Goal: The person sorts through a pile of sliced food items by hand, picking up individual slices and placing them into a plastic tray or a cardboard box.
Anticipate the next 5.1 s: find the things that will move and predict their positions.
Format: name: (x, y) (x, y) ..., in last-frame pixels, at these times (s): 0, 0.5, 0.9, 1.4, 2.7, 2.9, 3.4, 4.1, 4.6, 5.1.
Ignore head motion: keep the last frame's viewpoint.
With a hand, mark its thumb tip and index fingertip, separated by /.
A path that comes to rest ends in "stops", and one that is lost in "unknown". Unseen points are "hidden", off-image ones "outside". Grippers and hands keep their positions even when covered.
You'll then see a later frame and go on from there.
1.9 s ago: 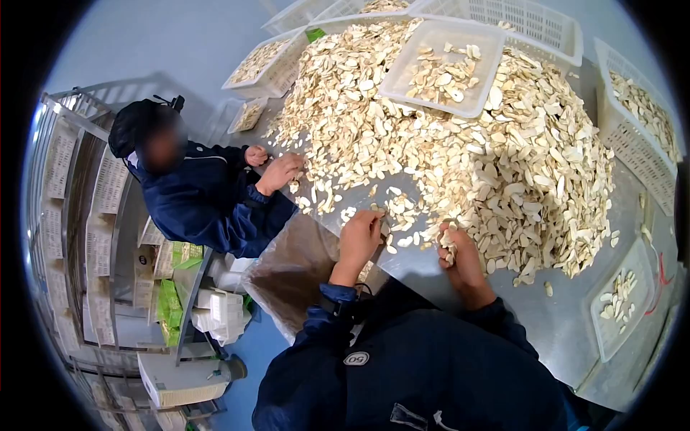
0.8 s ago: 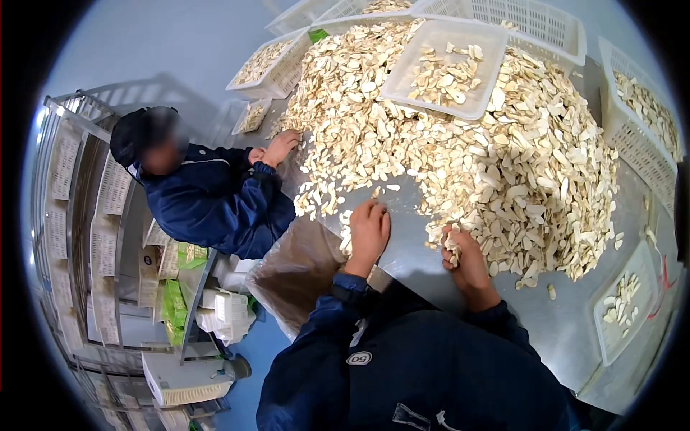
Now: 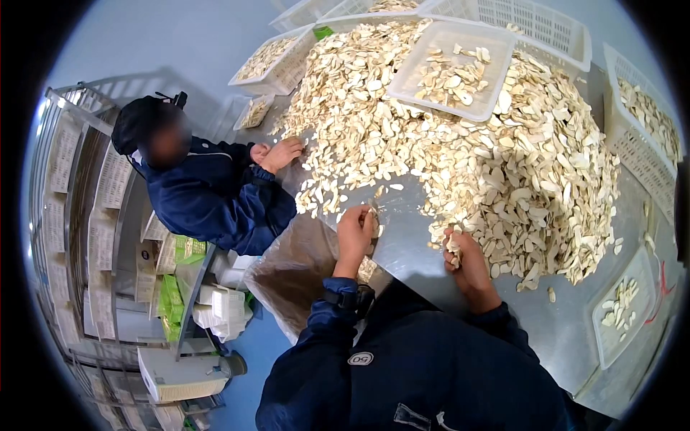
handful of pale dried slices: (453, 250) (452, 250) (451, 250) (452, 249) (465, 243) (467, 242) (463, 246) (462, 246) stops
left hand: (370, 216)/(367, 209) (365, 216)/(362, 207) (359, 215)/(356, 208) (376, 210)/(377, 206) (444, 236)/(444, 213) (456, 238)/(459, 219) (406, 221)/(405, 208) (406, 206)/(404, 198) (436, 215)/(437, 210) (441, 221)/(440, 214)
right hand: (455, 233)/(447, 233) (456, 234)/(446, 233) (454, 234)/(446, 233) (455, 234)/(447, 234) (471, 229)/(462, 230) (473, 228)/(464, 229) (468, 229)/(459, 233) (467, 229)/(459, 233) (463, 231)/(455, 233) (462, 231)/(453, 233)

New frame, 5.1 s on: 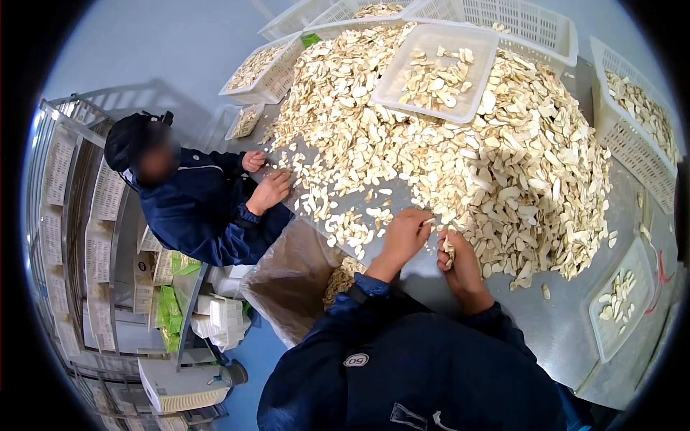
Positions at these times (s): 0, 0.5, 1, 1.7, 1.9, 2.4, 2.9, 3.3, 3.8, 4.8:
left hand: (430, 224)/(429, 217) (409, 221)/(408, 218) (420, 245)/(423, 235) (441, 222)/(438, 213) (441, 223)/(439, 213) (431, 222)/(427, 213) (400, 242)/(397, 234) (397, 238)/(397, 228) (392, 234)/(391, 223) (390, 231)/(391, 223)

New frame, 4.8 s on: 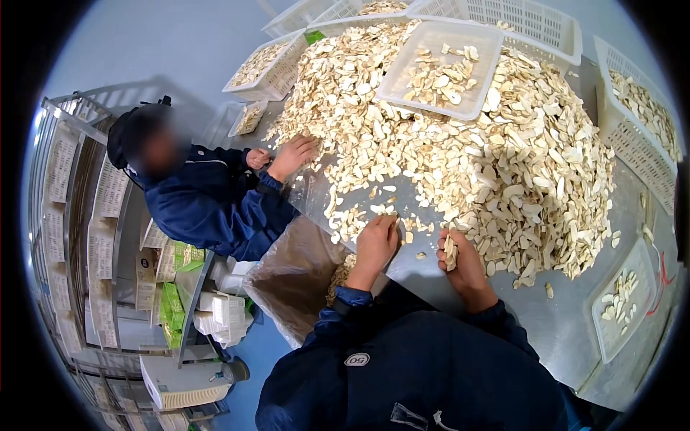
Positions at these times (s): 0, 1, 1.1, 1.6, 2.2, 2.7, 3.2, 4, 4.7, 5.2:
handful of pale dried slices: (450, 251) (442, 250) (444, 250) (454, 249) (452, 251) (452, 251) (454, 252) (584, 272) hidden hidden
left hand: (394, 228)/(395, 220) (425, 231)/(424, 222) (421, 228)/(419, 220) (425, 241)/(427, 232) (425, 243)/(423, 239) (432, 239)/(432, 229) (384, 212)/(382, 205) (406, 235)/(405, 227) (420, 268)/(427, 265) (440, 255)/(449, 253)
right hand: (454, 231)/(442, 235) (451, 231)/(437, 234) (452, 231)/(439, 234) (460, 227)/(448, 231) (457, 229)/(447, 232) (458, 229)/(447, 233) (455, 229)/(445, 232) (605, 251)/(593, 242) (521, 236)/(525, 219) (513, 202)/(513, 186)

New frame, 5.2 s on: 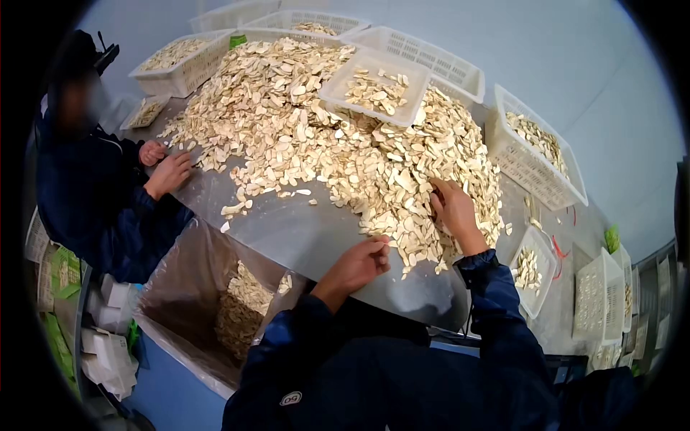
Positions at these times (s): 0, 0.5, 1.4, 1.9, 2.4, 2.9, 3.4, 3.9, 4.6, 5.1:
broad pale dried slice: hidden hidden hidden hidden hidden hidden hidden hidden (447, 123) (410, 123)
right hand: (435, 194)/(435, 182) (431, 192)/(431, 187) (424, 193)/(422, 200) (419, 174)/(428, 171) (410, 205)/(408, 206) (403, 175)/(404, 172) (415, 184)/(417, 180) (420, 155)/(423, 149) (440, 124)/(441, 116) (418, 125)/(413, 121)

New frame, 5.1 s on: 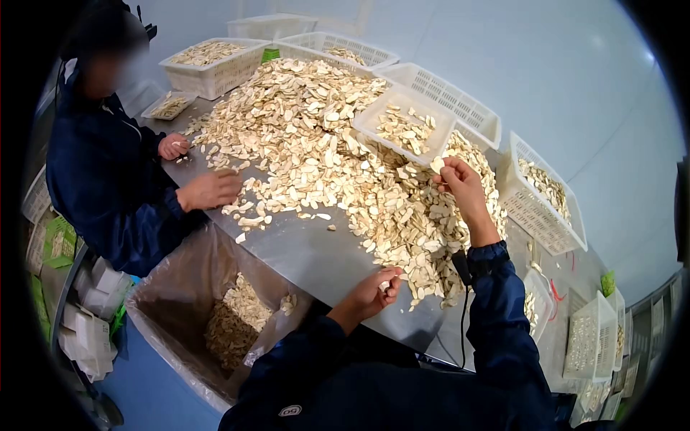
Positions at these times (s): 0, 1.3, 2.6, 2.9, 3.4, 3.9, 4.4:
small bunch of pale dried slices: (385, 286) (376, 291) (336, 279) (335, 290) stops
left hand: (393, 271)/(401, 273) (383, 278)/(391, 278) (335, 264)/(345, 262) (335, 272)/(344, 273) (336, 270)/(347, 264) stops
right hand: (445, 167)/(441, 163) (378, 229)/(370, 221) (346, 241)/(343, 238) (328, 232)/(323, 219) (324, 239)/(315, 232) (323, 229)/(315, 219) (326, 212)/(319, 211)

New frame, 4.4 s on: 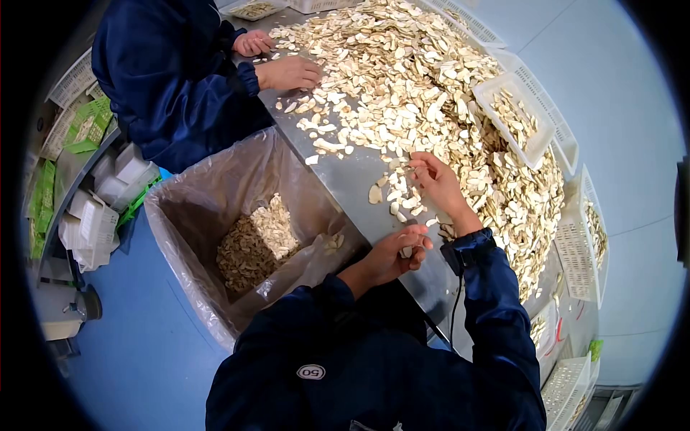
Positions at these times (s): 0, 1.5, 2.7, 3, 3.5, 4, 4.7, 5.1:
narrow white dried slice: hidden hidden hidden hidden hidden (383, 177) (407, 178) (421, 198)
right hand: (419, 166)/(412, 162) (417, 206)/(410, 197) (426, 178)/(426, 166) (413, 173)/(408, 169) (410, 166)/(404, 164) (389, 180)/(386, 175) (410, 181)/(408, 184) (423, 203)/(421, 206)

